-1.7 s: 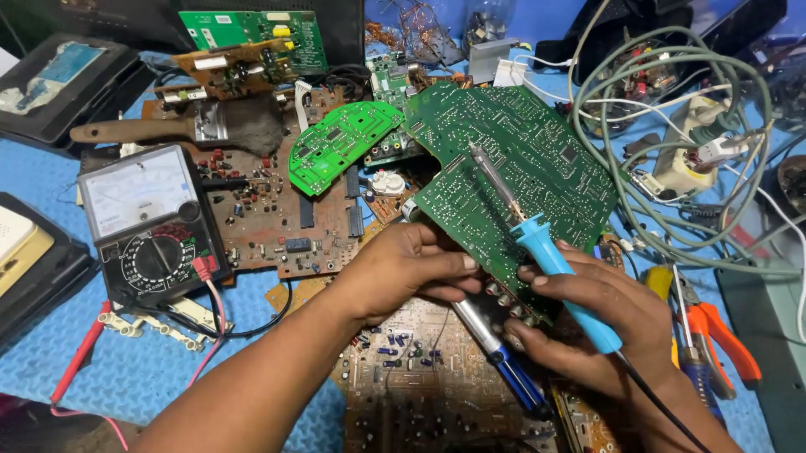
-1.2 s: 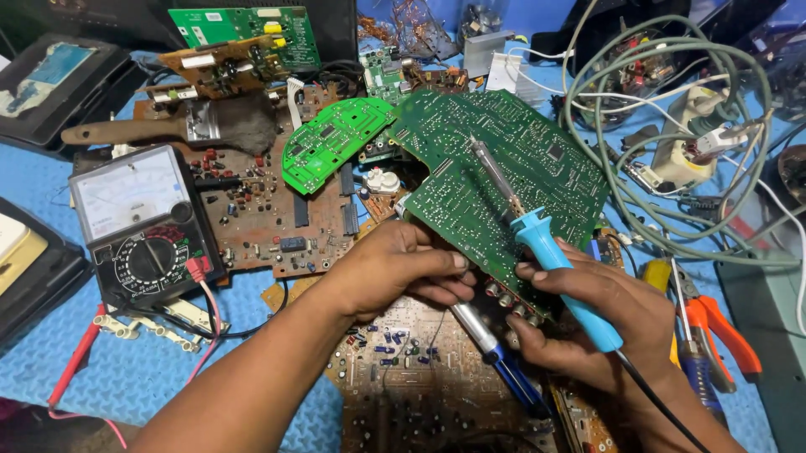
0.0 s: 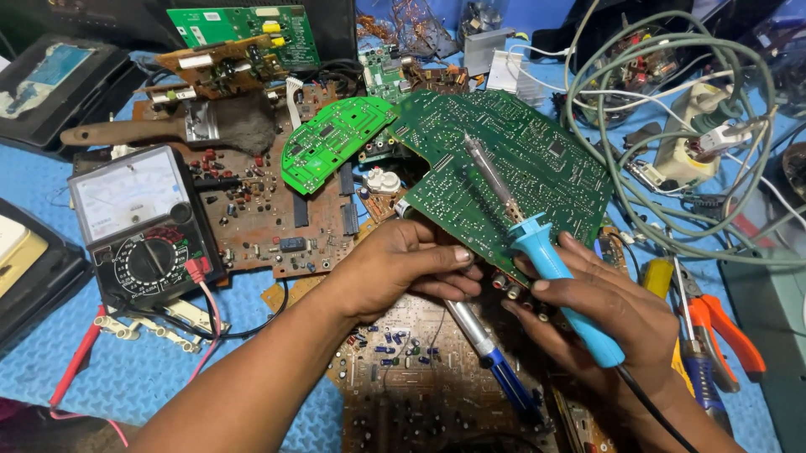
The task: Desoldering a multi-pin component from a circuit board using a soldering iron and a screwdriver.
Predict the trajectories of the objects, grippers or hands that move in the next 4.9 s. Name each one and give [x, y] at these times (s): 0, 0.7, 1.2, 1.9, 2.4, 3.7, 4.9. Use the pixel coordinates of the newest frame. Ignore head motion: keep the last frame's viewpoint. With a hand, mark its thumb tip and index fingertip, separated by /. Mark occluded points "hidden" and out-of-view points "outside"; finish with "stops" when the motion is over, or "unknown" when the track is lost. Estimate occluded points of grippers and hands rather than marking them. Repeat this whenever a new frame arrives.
blue-handled soldering iron: [539, 247] [533, 245] [530, 245] [531, 239] [535, 236] [549, 232] [546, 231]
left hand: [465, 259]/[477, 257] [477, 266]/[484, 281] [472, 266]/[451, 295] [474, 261]/[464, 287] [477, 262]/[473, 285] [478, 264]/[488, 280] [473, 265]/[487, 277]
right hand: [515, 311]/[539, 288] [511, 315]/[535, 285] [511, 308]/[530, 284] [513, 304]/[537, 279] [513, 313]/[541, 273] [530, 314]/[556, 270] [524, 310]/[550, 269]

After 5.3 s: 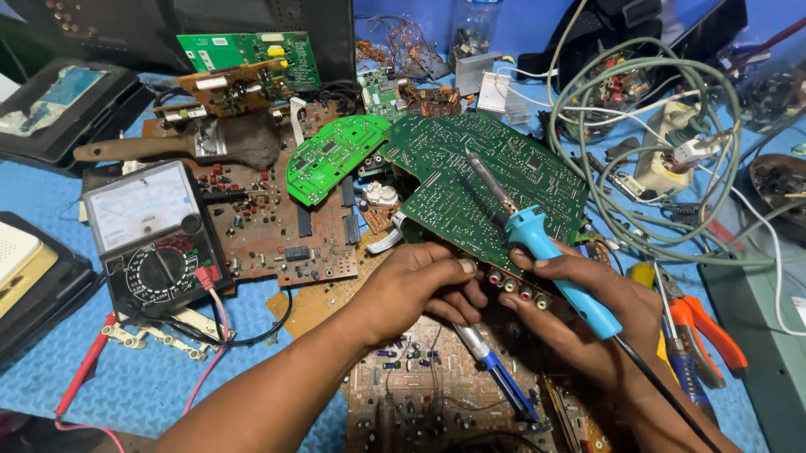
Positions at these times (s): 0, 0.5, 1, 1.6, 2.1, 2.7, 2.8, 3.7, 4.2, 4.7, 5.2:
blue-handled soldering iron: [529, 233] [540, 226] [538, 232] [540, 233] [532, 234] [523, 239] [518, 240] [616, 256] [606, 268] stops
left hand: [470, 267]/[477, 284] [474, 262]/[486, 276] [470, 257]/[456, 256] [465, 260]/[461, 234] [465, 267]/[454, 241] [461, 268]/[455, 243] [460, 270]/[454, 245] [452, 277]/[452, 242] [454, 276]/[454, 236] [454, 275]/[456, 237] [454, 276]/[456, 243]
right hand: [511, 304]/[534, 267] [524, 300]/[550, 262] [516, 302]/[544, 266] [518, 306]/[545, 267] [513, 309]/[538, 272] [505, 311]/[526, 278] [502, 311]/[524, 281] [687, 259]/[653, 252] [674, 266]/[635, 258] [667, 267]/[627, 256] [665, 277]/[627, 260]

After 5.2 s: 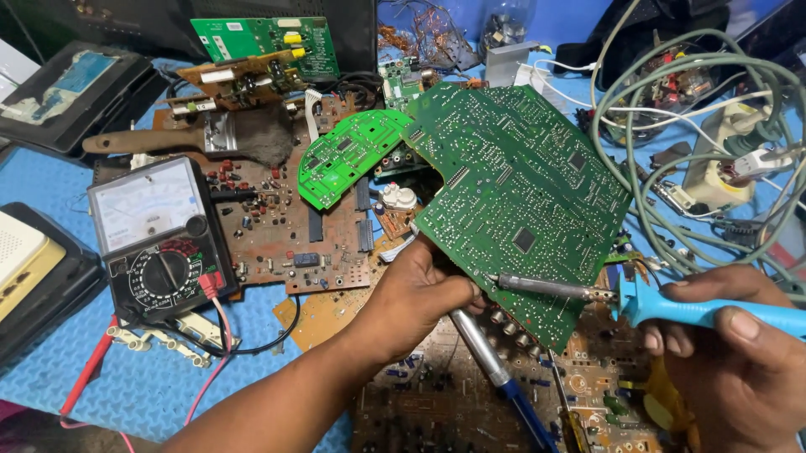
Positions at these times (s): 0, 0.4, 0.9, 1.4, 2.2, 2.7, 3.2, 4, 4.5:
large dark green circuit board: [521, 198] [522, 199] [521, 197] [521, 200] [522, 198] [523, 197] [528, 198] [547, 197] [547, 204]
blue-handled soldering iron: [647, 302] [660, 300] [651, 299] [652, 303] [661, 311] [695, 254] [583, 270] [585, 266] [604, 272]
left hand: [474, 292]/[478, 254] [478, 293]/[477, 252] [477, 291]/[478, 254] [474, 289]/[479, 254] [480, 291]/[479, 250] [483, 286]/[479, 247] [500, 301]/[486, 256] [508, 288]/[508, 303] [518, 292]/[519, 297]
right hand: [729, 320]/[680, 292] [748, 318]/[699, 296] [738, 311]/[686, 288] [737, 328]/[693, 298] [748, 337]/[694, 300] [735, 325]/[739, 271] [550, 354]/[569, 316] [555, 337]/[581, 310] [569, 339]/[605, 318]

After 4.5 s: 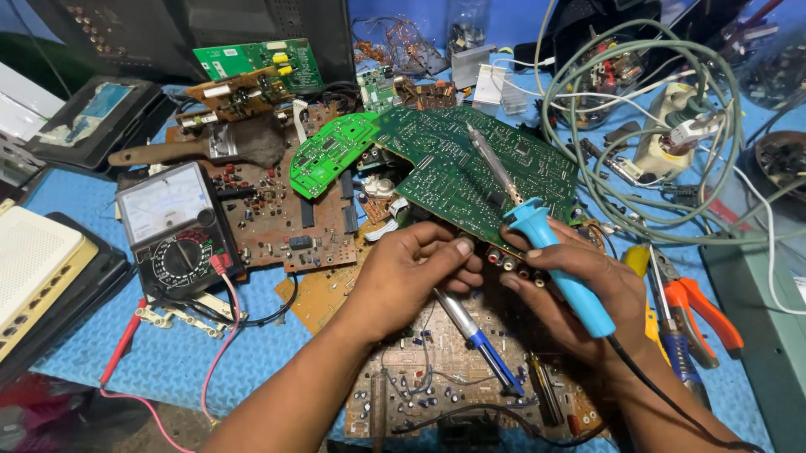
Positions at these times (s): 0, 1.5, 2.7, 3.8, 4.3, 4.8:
blue-handled soldering iron: [533, 224] [521, 233] [508, 234] [554, 207] [763, 158] outside
left hand: [469, 249]/[473, 255] [458, 253]/[460, 261] [454, 241]/[465, 268] [461, 196]/[494, 211] [472, 159]/[498, 156] [456, 190]/[467, 204]
right hand: [512, 283]/[534, 259] [500, 286]/[523, 261] [494, 284]/[513, 265] [534, 269]/[571, 233] [801, 222]/[805, 168] unknown

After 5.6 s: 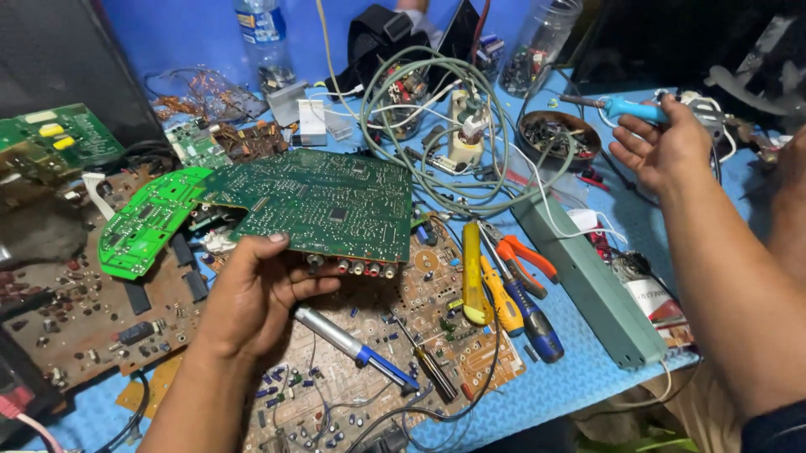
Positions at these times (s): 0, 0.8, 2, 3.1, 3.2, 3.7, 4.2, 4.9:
large dark green circuit board: [321, 204] [322, 205] [306, 192] [324, 190] [322, 190] [363, 180] [354, 196] [386, 177]
blue-handled soldering iron: [622, 108] [592, 147] [589, 141] stops
amber-handled screwdriver: [419, 351] [419, 351] [418, 356] [505, 210] [437, 221] [488, 181] [513, 197] [584, 180]
left hand: [282, 242]/[303, 246] [287, 236]/[308, 244] [311, 238]/[332, 214] [305, 273]/[336, 214] [306, 272]/[337, 212] [307, 254]/[328, 233] [304, 271]/[300, 302] [346, 210]/[364, 172]
right hand: [666, 99]/[642, 109] [616, 147]/[593, 183] [441, 385]/[413, 371] [469, 248]/[467, 210] [403, 249]/[405, 193] [447, 193]/[452, 162] [468, 204]/[471, 173] [586, 139]/[545, 125]

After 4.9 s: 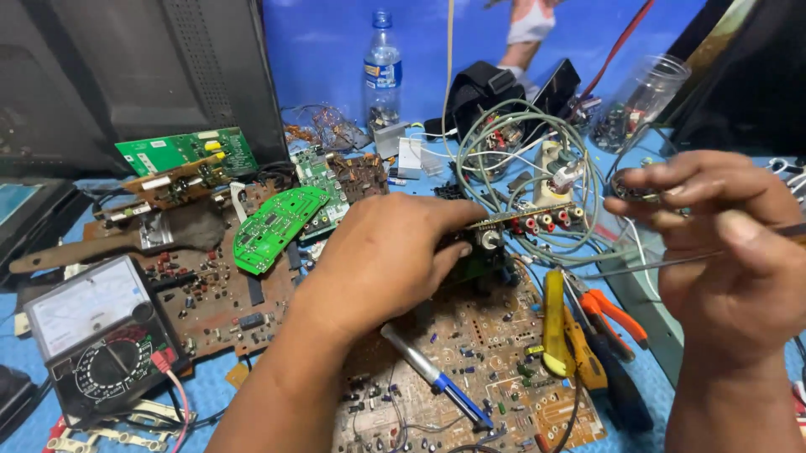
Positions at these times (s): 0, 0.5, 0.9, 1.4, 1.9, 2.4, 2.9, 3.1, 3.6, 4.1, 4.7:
large dark green circuit board: [501, 224] [485, 205] [479, 211] [482, 209] [483, 218] [483, 221] [482, 227] stops
amber-handled screwdriver: [712, 255] [627, 201] [605, 215] [602, 259] [594, 257] [602, 250] [596, 232] [587, 215] [572, 190] [600, 198] [590, 247]
left hand: [461, 249]/[480, 217] [462, 227]/[479, 195] [462, 227]/[481, 193] [463, 227]/[484, 187] [467, 236]/[485, 202] [465, 241]/[485, 203] [465, 245]/[488, 209] [464, 245]/[489, 212] [463, 246]/[488, 215] [467, 241]/[484, 207] [463, 244]/[482, 210]
right hand: [719, 218]/[671, 198] [570, 211]/[565, 187] [559, 218]/[555, 205] [551, 252]/[531, 236] [552, 256]/[521, 236] [555, 251]/[533, 232] [551, 243]/[534, 230] [545, 232]/[521, 220] [533, 218]/[513, 212] [549, 223]/[536, 213] [552, 259]/[524, 243]

